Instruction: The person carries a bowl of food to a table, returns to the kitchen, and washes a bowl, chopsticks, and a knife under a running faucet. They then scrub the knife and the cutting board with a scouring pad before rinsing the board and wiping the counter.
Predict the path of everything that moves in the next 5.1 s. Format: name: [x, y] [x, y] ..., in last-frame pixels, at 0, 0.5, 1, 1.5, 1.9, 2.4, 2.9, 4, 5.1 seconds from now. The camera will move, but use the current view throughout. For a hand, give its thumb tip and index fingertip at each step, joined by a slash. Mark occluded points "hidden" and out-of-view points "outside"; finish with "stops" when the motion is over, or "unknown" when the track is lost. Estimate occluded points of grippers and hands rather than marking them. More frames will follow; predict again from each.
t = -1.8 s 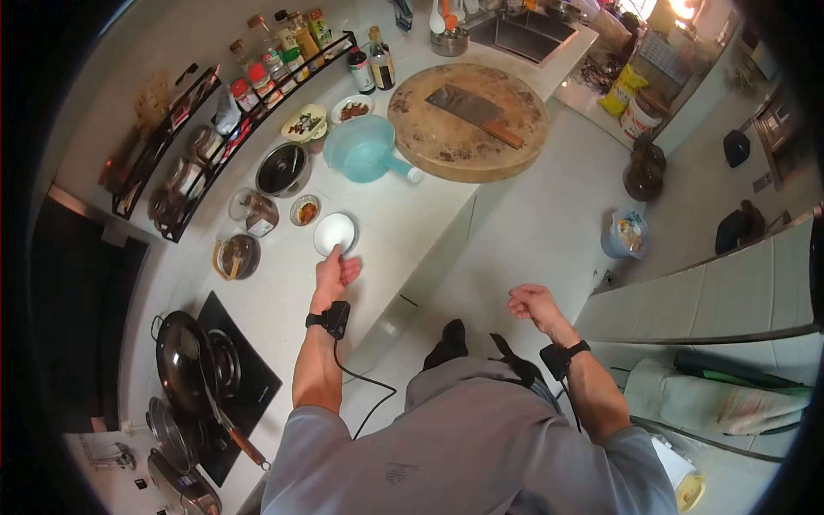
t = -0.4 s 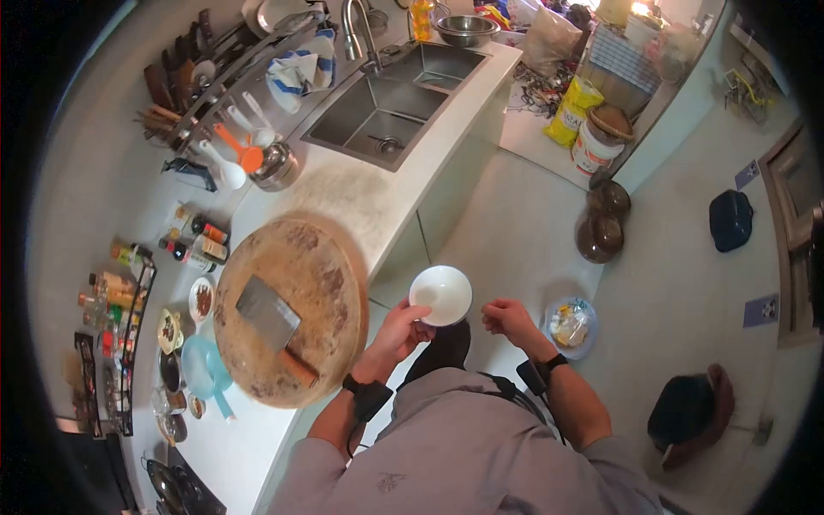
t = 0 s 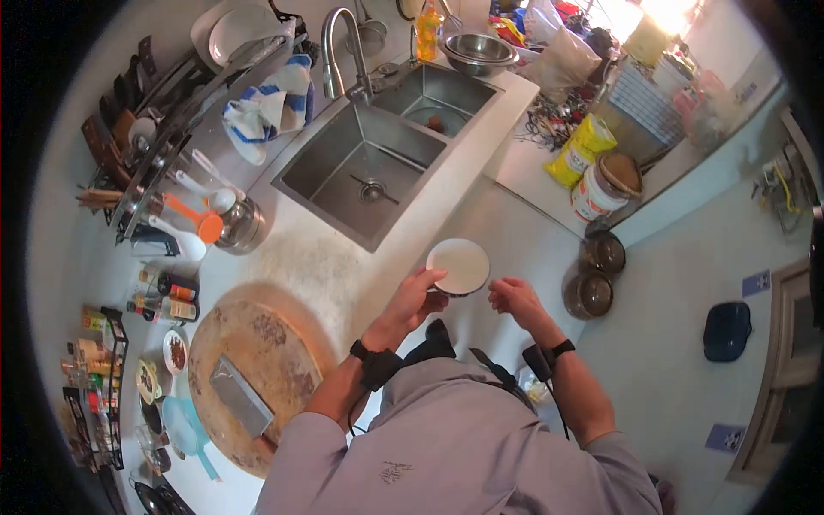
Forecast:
small white bowl with blue pattern: [457, 267] [387, 173] [373, 148] [357, 138] [351, 142] [351, 146] [364, 149] [356, 143] [354, 153]
steel faucet handle: [382, 72] [382, 72] [382, 72] [353, 81] stops
left hand: [442, 271]/[448, 269] [383, 182]/[378, 181] [379, 153]/[366, 158] [364, 143]/[355, 146] [358, 146]/[348, 151] [360, 145]/[345, 149] [349, 142]/[347, 145] [343, 144]/[350, 148] [351, 161]/[346, 160]
right hand: [494, 282]/[493, 291] [430, 145]/[434, 153] [368, 90]/[378, 98] [348, 100]/[354, 102] [352, 129]/[358, 136] [358, 141]/[363, 144] [378, 145]/[383, 150] [379, 160]/[367, 162] [376, 146]/[368, 144]

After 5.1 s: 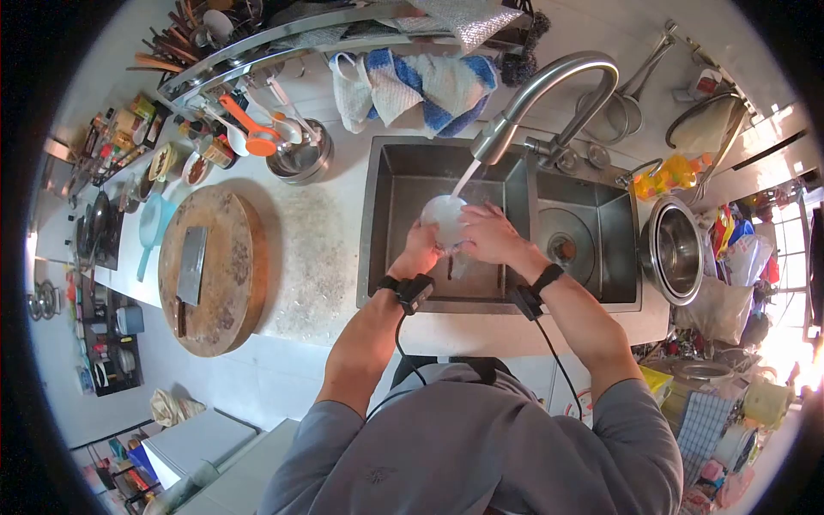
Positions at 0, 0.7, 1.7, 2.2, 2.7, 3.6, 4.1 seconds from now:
small white bowl with blue pattern: [445, 220] [454, 233] [448, 220] [447, 206] [442, 202] [454, 212] [447, 209]
left hand: [436, 222]/[439, 211] [447, 215]/[447, 210] [433, 233]/[424, 214] [455, 232]/[454, 227] [443, 205]/[452, 200] [445, 186]/[464, 196] [437, 212]/[441, 197]
right hand: [465, 244]/[463, 230] [467, 243]/[465, 250] [457, 215]/[451, 210] [445, 211]/[455, 190] [450, 202]/[454, 185] [464, 202]/[467, 202] [465, 214]/[468, 209]

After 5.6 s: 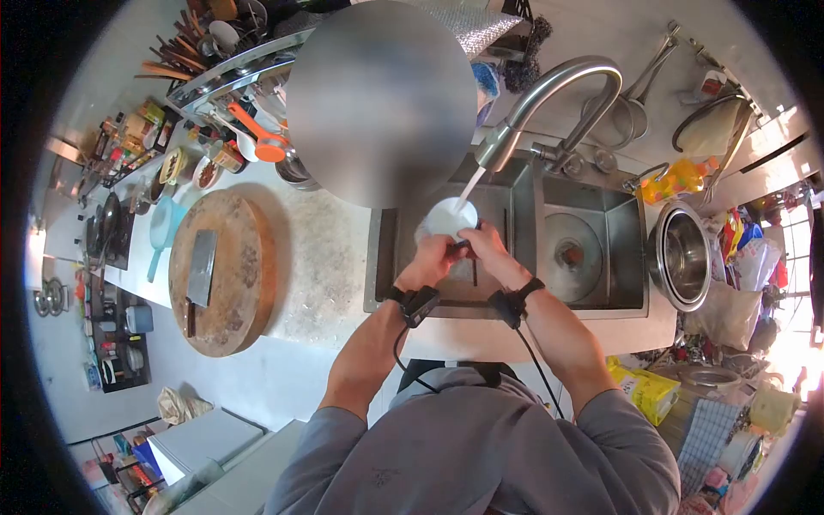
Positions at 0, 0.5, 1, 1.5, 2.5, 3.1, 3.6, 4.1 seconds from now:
small white bowl with blue pattern: [452, 220] [451, 207] [456, 211] [413, 224] [235, 237] stops
pair of dark chopsticks: [448, 262] [448, 262] [448, 262] [448, 262] [448, 262] [477, 216] [448, 236] [462, 218]
left hand: [452, 241]/[457, 235] [444, 224]/[451, 218] [437, 227]/[427, 220] [383, 241]/[373, 209] [235, 249]/[250, 251] [310, 265]/[315, 272] [441, 238]/[444, 242] [468, 218]/[471, 219]
right hand: [462, 231]/[459, 226] [465, 223]/[463, 228] [467, 231]/[459, 230] [440, 253]/[439, 236] [483, 258]/[490, 263] [482, 248]/[486, 244] [456, 255]/[455, 262] [487, 249]/[482, 258]

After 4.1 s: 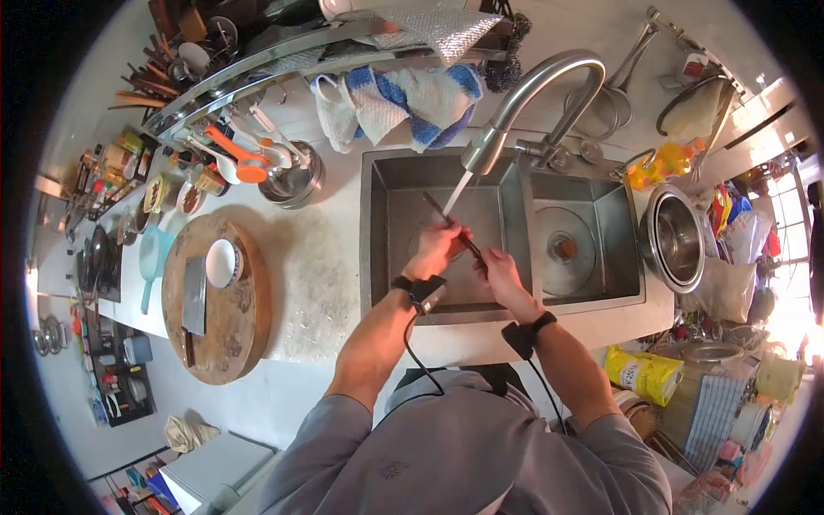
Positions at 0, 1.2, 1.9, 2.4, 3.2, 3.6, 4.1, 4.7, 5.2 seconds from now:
pair of dark chopsticks: [457, 232] [462, 232] [466, 229] [437, 230] [436, 224] [457, 208] [474, 189] [503, 205] [481, 204]
left hand: [458, 223]/[461, 223] [455, 222]/[458, 222] [422, 245]/[426, 250] [407, 259]/[411, 265] [399, 255]/[402, 253] [416, 237]/[420, 242] [422, 212]/[421, 209] [448, 197]/[456, 191] [427, 200]/[435, 197]
right hand: [480, 253]/[476, 261] [483, 259]/[483, 272] [501, 201]/[502, 203] [444, 206]/[449, 207] [456, 197]/[456, 197] [435, 216]/[433, 221] [487, 173]/[479, 172] [531, 205]/[524, 198] [511, 201]/[502, 199]

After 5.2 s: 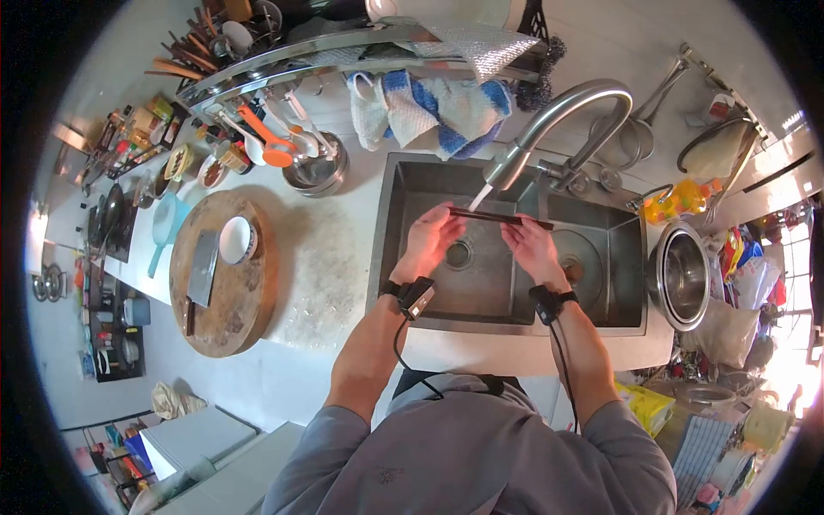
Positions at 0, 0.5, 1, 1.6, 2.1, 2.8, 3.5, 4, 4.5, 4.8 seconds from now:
pair of dark chopsticks: [497, 218] [429, 223] [508, 204] [461, 217] [437, 258] [355, 294] [305, 315] [225, 285] [149, 182] [128, 95]
left hand: [445, 208]/[454, 205] [382, 235]/[388, 235] [451, 214]/[457, 212] [419, 203]/[421, 198] [406, 244]/[405, 240] [314, 284]/[318, 282] [286, 329]/[284, 317] [221, 339]/[221, 333] [205, 275]/[213, 278] [210, 264]/[218, 269]
right hand: [527, 219]/[519, 215] [465, 203]/[463, 198] [526, 193]/[519, 191] [537, 186]/[538, 167] [549, 198]/[544, 191] [505, 273]/[508, 255] [320, 314]/[324, 308] [222, 294]/[229, 290] [141, 193]/[154, 186] [115, 95]/[135, 84]

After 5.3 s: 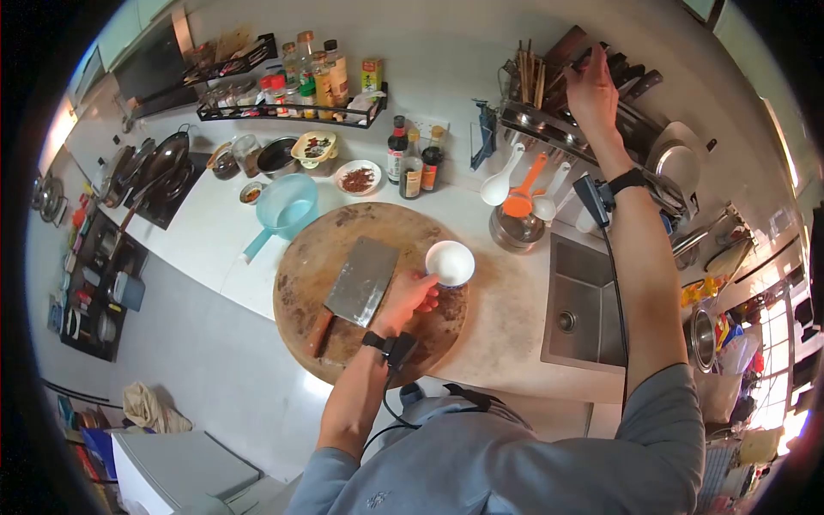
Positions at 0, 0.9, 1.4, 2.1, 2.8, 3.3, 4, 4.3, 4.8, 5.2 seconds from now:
small white bowl with blue pattern: [449, 264] [444, 266] [383, 284] [224, 335] [155, 295] [187, 253] [184, 234] stops
cleaver with wooden handle: [357, 287] [357, 287] [357, 287] [357, 287] [357, 287] [357, 287] [357, 287] [357, 287] [358, 296] [398, 310]
left hand: [438, 276]/[433, 281] [435, 285]/[439, 286] [363, 310]/[373, 301] [206, 360]/[214, 353] [138, 306]/[134, 294] [165, 259]/[170, 258] [158, 226]/[158, 235] [183, 240]/[186, 244] [309, 327]/[309, 339] [381, 359]/[387, 356]
right hand: [569, 67]/[592, 44] [574, 68]/[573, 66] [568, 59]/[574, 53] [225, 336]/[235, 323] [160, 287]/[146, 271] [186, 253]/[191, 256] [190, 257]/[196, 257] [237, 293]/[243, 290] [306, 347]/[327, 349] [360, 381]/[377, 373]

